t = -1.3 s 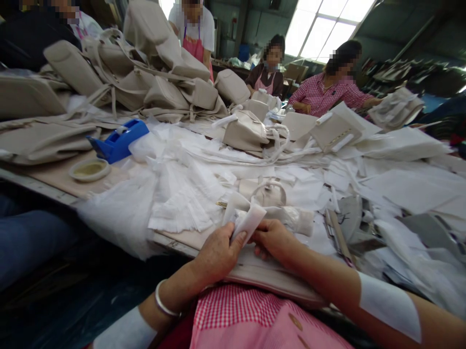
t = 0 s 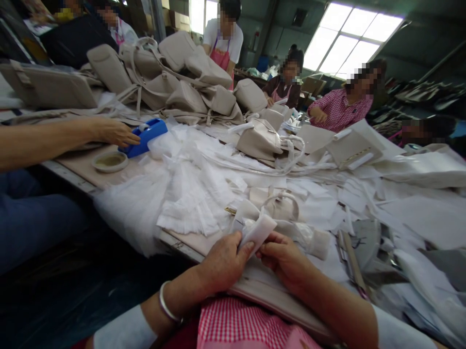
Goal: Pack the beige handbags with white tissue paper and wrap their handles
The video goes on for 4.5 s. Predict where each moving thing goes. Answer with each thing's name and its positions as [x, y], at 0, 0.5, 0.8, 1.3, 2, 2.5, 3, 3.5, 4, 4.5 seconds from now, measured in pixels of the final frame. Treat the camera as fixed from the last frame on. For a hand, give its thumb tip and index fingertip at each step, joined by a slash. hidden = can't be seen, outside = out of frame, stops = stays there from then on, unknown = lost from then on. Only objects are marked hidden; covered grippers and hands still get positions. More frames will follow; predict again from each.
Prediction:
beige handbag: [268, 269] [265, 271] [265, 271] [278, 272] [281, 272] [280, 273] [278, 275] [278, 279] [278, 278] [280, 273]
white tissue strip: [258, 233] [262, 233] [261, 234] [261, 238] [253, 244] [257, 240] [250, 241] [248, 242] [248, 247] [253, 247]
left hand: [253, 242]/[246, 251] [256, 245]/[248, 254] [257, 245]/[249, 251] [256, 245]/[250, 255] [257, 247]/[250, 262] [255, 244]/[249, 256] [256, 252]/[246, 261] [258, 252]/[262, 252] [263, 265]/[260, 263] [259, 254]/[248, 267]
right hand: [260, 248]/[255, 242] [252, 238]/[256, 240] [253, 235]/[257, 242] [273, 247]/[273, 241] [264, 242]/[251, 235] [266, 260]/[262, 256] [256, 259]/[259, 260] [253, 253]/[254, 262] [250, 250]/[255, 259] [260, 242]/[251, 241]

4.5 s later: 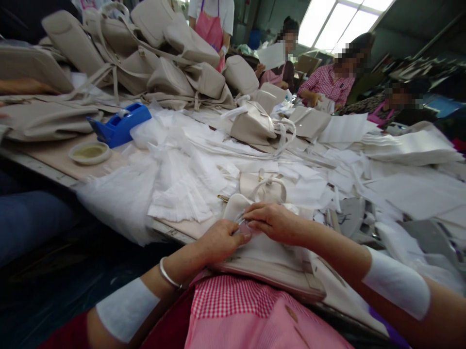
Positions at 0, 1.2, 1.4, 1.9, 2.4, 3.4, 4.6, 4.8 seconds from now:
beige handbag: [269, 250] [269, 252] [269, 251] [267, 254] [266, 252] [266, 261] hidden hidden
white tissue strip: [244, 229] [245, 235] [245, 235] [243, 234] [242, 234] [240, 238] hidden hidden
left hand: [250, 235]/[240, 247] [250, 239]/[244, 249] [249, 241]/[242, 251] [249, 242]/[244, 250] [248, 241]/[240, 251] [249, 246]/[244, 251] unknown
right hand: [250, 224]/[242, 224] [249, 237]/[245, 240] [248, 233]/[250, 240] [245, 233]/[250, 237] [248, 232]/[248, 238] [249, 247]/[247, 246] [401, 234]/[392, 238] [377, 225]/[375, 223]

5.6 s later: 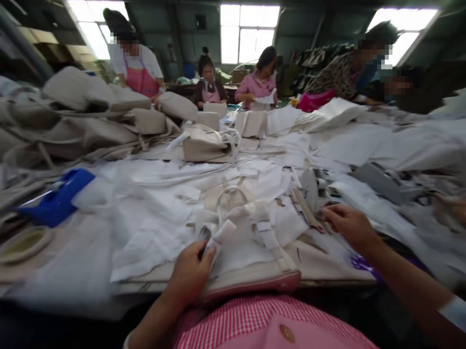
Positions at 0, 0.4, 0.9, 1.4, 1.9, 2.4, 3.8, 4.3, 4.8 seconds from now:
beige handbag: [243, 252] [224, 264] [222, 263] [222, 265] [224, 266] [221, 267] [236, 250] [239, 254] [240, 252]
white tissue strip: [220, 239] [212, 244] [212, 241] [212, 241] [214, 242] [214, 241] [214, 235] [206, 231] [208, 230]
left hand: [213, 246]/[216, 248] [208, 253]/[209, 254] [207, 252]/[207, 255] [208, 251]/[207, 254] [208, 253]/[208, 257] [208, 252]/[207, 252] [215, 250]/[208, 245] [216, 236]/[200, 218] [222, 246]/[214, 220]
right hand: [319, 211]/[320, 218] [211, 252]/[217, 265] [209, 252]/[217, 265] [210, 248]/[217, 260] [211, 245]/[218, 257] [215, 253]/[219, 260] [271, 229]/[263, 224] [263, 225]/[265, 213] [253, 228]/[254, 224]

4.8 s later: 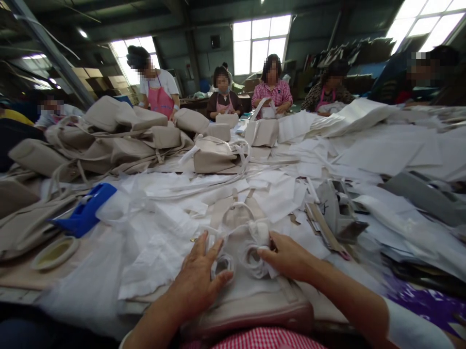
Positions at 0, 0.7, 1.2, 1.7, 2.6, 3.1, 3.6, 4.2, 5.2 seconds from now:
beige handbag: [246, 279] [241, 280] [250, 282] [205, 271] [252, 271] [258, 277] [257, 271] [258, 270] [253, 264]
white tissue strip: [213, 250] [212, 253] [217, 256] [245, 247] hidden hidden hidden hidden hidden
left hand: [226, 270]/[219, 239] [221, 254]/[221, 233] [211, 272]/[216, 259] [222, 216]/[210, 213] [215, 237]/[209, 231] [302, 225]/[287, 211] [268, 203]/[266, 192] [271, 211]/[277, 206] [244, 250]/[240, 227]
right hand: [261, 253]/[263, 245] [249, 257]/[241, 227] [309, 264]/[287, 246] [303, 262]/[283, 256] [298, 265]/[292, 238] [299, 275]/[297, 244] [306, 291]/[295, 259] [308, 274]/[303, 276] [276, 237]/[273, 239]

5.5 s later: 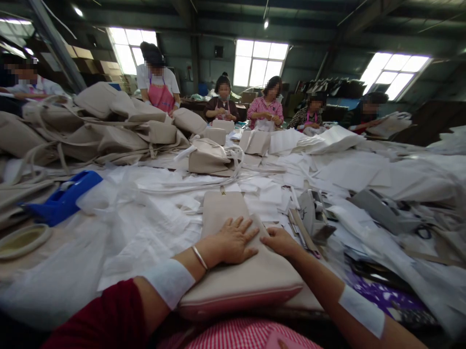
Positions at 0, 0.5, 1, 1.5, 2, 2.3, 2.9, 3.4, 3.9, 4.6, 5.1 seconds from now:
beige handbag: [239, 262] [238, 260] [235, 263] [233, 258] [236, 253] [237, 238] [237, 237] [238, 233] stops
left hand: [261, 252]/[262, 229] [259, 254]/[257, 227] [250, 259]/[256, 228] [218, 254]/[211, 227] [226, 228]/[224, 216] [230, 232]/[234, 218] [240, 251]/[247, 233] [239, 251]/[246, 234] [237, 250]/[244, 233] stops
right hand: [262, 238]/[259, 240] [275, 264]/[268, 261] [235, 256]/[234, 224] [237, 262]/[232, 232] [239, 259]/[232, 230] [240, 256]/[234, 230] [312, 233]/[306, 229] [356, 240]/[349, 234] [344, 238]/[345, 237] [355, 243]/[347, 241] [359, 244]/[349, 244]

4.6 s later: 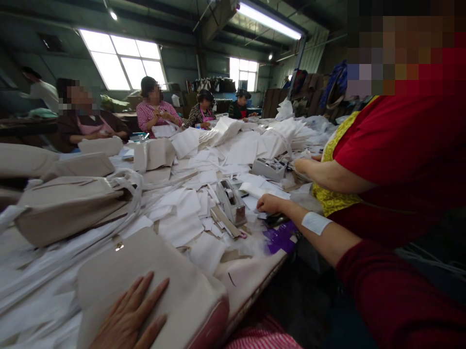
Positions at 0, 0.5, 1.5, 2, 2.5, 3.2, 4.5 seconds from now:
beige handbag: [151, 293] [150, 293] [150, 292] [148, 301] [147, 311] outside outside
white tissue sheet: [253, 193] [253, 193] [252, 192] [249, 184] [212, 219] outside [86, 316]
right hand: [261, 210]/[257, 211] [263, 210]/[259, 213] [255, 205]/[257, 204] [258, 186]/[258, 187] unknown

